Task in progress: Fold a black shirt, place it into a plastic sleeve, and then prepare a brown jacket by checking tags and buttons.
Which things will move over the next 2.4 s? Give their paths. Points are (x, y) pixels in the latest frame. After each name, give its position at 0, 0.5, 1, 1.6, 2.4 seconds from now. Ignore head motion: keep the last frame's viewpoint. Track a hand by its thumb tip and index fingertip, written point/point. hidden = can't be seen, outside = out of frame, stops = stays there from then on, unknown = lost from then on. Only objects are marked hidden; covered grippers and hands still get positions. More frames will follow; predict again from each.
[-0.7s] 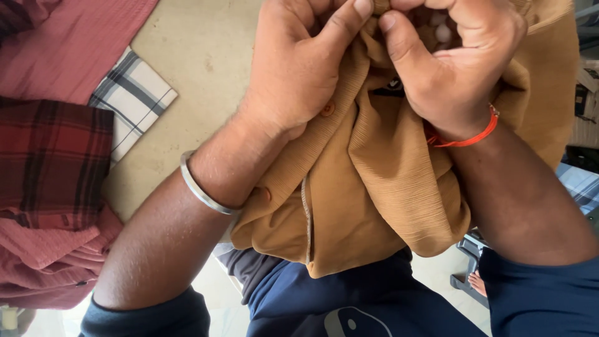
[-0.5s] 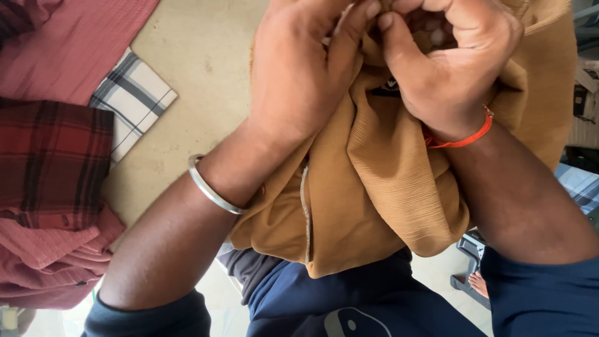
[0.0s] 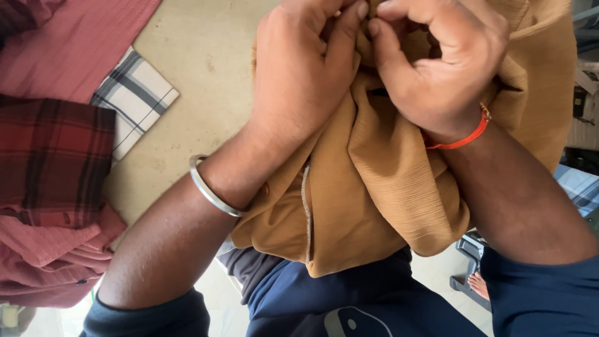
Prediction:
left hand: (363, 1)/(363, 7) (375, 6)/(376, 2) (358, 13)/(361, 5) (363, 15)/(360, 9) (365, 18)/outside
right hand: (394, 16)/(392, 18) (391, 16)/(380, 14) (376, 25)/(383, 22) (373, 22)/(384, 8) (403, 17)/(400, 11)

